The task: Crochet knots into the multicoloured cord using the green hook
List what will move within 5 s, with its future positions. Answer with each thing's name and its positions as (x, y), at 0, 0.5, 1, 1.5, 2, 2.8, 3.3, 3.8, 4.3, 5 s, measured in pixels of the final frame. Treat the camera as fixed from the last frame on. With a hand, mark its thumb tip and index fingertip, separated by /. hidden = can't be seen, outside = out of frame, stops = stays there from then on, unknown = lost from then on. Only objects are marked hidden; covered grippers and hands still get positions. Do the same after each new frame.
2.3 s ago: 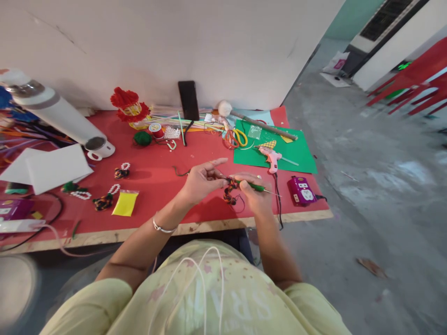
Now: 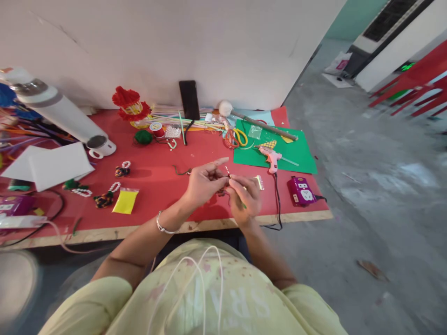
green crochet hook: (240, 197) (257, 194) (265, 195) (248, 188) (259, 190) (254, 190) (247, 195) (258, 170) (244, 189) (258, 173)
multicoloured crocheted cord: (223, 189) (215, 194) (214, 198) (227, 187) (224, 195) (224, 196) (226, 189) (214, 189) (219, 181) (213, 191)
left hand: (231, 179)/(229, 165) (225, 185)/(228, 169) (223, 191)/(231, 176) (233, 180)/(229, 160) (228, 184)/(231, 169) (235, 184)/(238, 170) (231, 179)/(232, 165) (225, 178)/(228, 168) (226, 171)/(228, 161) (221, 184)/(228, 180)
right hand: (229, 188)/(230, 182) (236, 193)/(236, 184) (240, 198)/(238, 190) (243, 181)/(240, 178) (246, 188)/(242, 183) (245, 185)/(240, 181) (236, 185)/(234, 179) (247, 173)/(240, 175) (230, 183)/(226, 179) (242, 176)/(236, 181)

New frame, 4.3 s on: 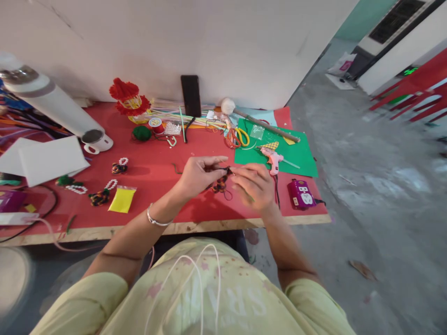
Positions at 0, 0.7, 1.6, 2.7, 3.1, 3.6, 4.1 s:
green crochet hook: (247, 194) (262, 177) (244, 198) (265, 193) (269, 193) (257, 197) (256, 190)
multicoloured crocheted cord: (221, 184) (214, 195) (228, 190) (218, 182) (212, 196) (228, 190) (219, 190)
left hand: (229, 174)/(230, 163) (223, 187)/(230, 183) (236, 178)/(234, 169) (226, 182)/(231, 159) (228, 182)/(231, 162) (235, 181)/(235, 158) (232, 180)/(232, 159)
right hand: (232, 186)/(228, 182) (245, 181)/(238, 185) (232, 188)/(233, 180) (240, 194)/(237, 184) (245, 193)/(242, 186) (241, 188)/(237, 182) (241, 184)/(235, 179)

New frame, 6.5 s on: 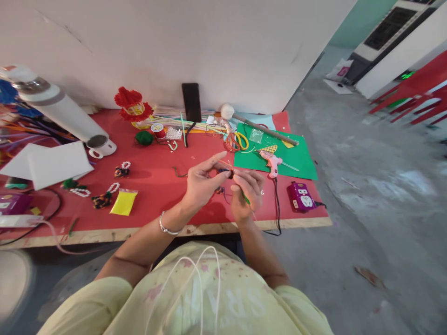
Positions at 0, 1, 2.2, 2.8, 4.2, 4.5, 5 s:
green crochet hook: (245, 197) (254, 190) (264, 169) (252, 194) (253, 190) (264, 193) (265, 188)
multicoloured crocheted cord: (223, 185) (221, 191) (212, 189) (224, 198) (210, 189) (217, 194) (213, 198)
left hand: (229, 173)/(228, 162) (234, 178)/(229, 150) (226, 175)/(223, 149) (222, 177)/(224, 155) (223, 178)/(223, 149) (224, 183)/(226, 155) (225, 187)/(231, 160)
right hand: (233, 185)/(232, 178) (241, 182)/(236, 177) (244, 174)/(238, 173) (227, 190)/(224, 184) (236, 190)/(231, 181) (243, 195)/(237, 185) (247, 193)/(239, 188)

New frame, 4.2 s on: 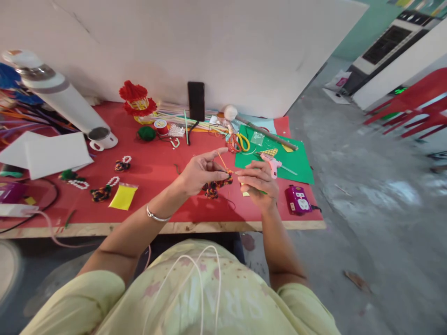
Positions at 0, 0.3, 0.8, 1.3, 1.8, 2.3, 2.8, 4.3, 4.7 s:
green crochet hook: (258, 190) (269, 193) (270, 189) (256, 190) (266, 188) (254, 186) (247, 188) (250, 196) (258, 183)
multicoloured crocheted cord: (214, 187) (221, 192) (218, 195) (228, 190) (217, 187) (224, 193) (227, 187) (228, 192) (214, 190)
left hand: (229, 176)/(229, 149) (229, 181)/(232, 155) (231, 185)/(237, 159) (231, 178)/(234, 154) (225, 179)/(233, 156) (237, 180)/(238, 158) (232, 179)/(229, 154) (226, 179)/(230, 161) (229, 183)/(236, 163)
right hand: (241, 189)/(237, 180) (248, 194)/(243, 184) (253, 193)/(244, 187) (242, 186)/(238, 178) (245, 190)/(241, 181) (248, 181)/(240, 177) (236, 178)/(235, 173) (231, 188)/(229, 182) (248, 181)/(240, 180)

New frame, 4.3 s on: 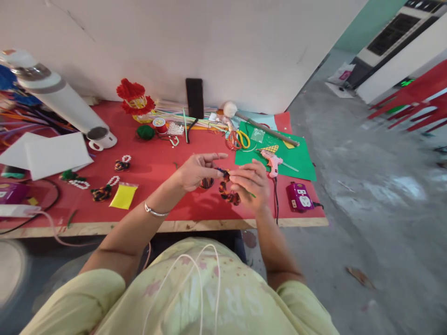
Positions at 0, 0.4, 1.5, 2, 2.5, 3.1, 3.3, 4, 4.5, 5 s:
green crochet hook: (249, 194) (257, 180) (263, 193) (271, 196) (268, 192) (252, 193) (250, 196) (268, 190) (258, 190) (256, 185)
multicoloured crocheted cord: (227, 191) (213, 189) (214, 186) (210, 188) (214, 191) (221, 191) (228, 188) (219, 192) (224, 192) (225, 189)
left hand: (224, 177)/(229, 158) (227, 181)/(234, 160) (227, 178)/(231, 160) (226, 182)/(232, 165) (228, 184)/(234, 167) (234, 180)/(236, 158) (235, 179)/(237, 161) (226, 182)/(233, 167) (238, 182)/(241, 163) (234, 181)/(235, 158)
right hand: (230, 187)/(227, 181) (246, 179)/(239, 177) (242, 191)/(240, 182) (246, 196)/(242, 187) (248, 194)/(243, 186) (237, 185)/(235, 179) (239, 186)/(237, 179) (247, 192)/(244, 183) (247, 183)/(240, 178) (246, 175)/(242, 171)

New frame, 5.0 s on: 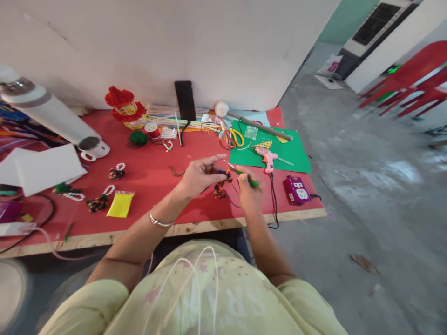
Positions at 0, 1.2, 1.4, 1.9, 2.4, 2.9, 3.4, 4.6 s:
green crochet hook: (251, 181) (244, 172) (243, 172) (243, 172) (248, 174) (250, 175) (260, 175) (246, 198)
left hand: (228, 179)/(227, 156) (231, 168)/(226, 155) (230, 170)/(225, 156) (229, 173)/(225, 155) (229, 175)/(224, 152) (226, 177)/(226, 154) (225, 182)/(229, 158) (224, 176)/(222, 154)
right hand: (240, 172)/(236, 169) (231, 171)/(235, 163) (232, 172)/(234, 165) (231, 171)/(234, 164) (236, 169)/(236, 167) (243, 175)/(235, 174) (242, 178)/(239, 177) (223, 189)/(220, 183)

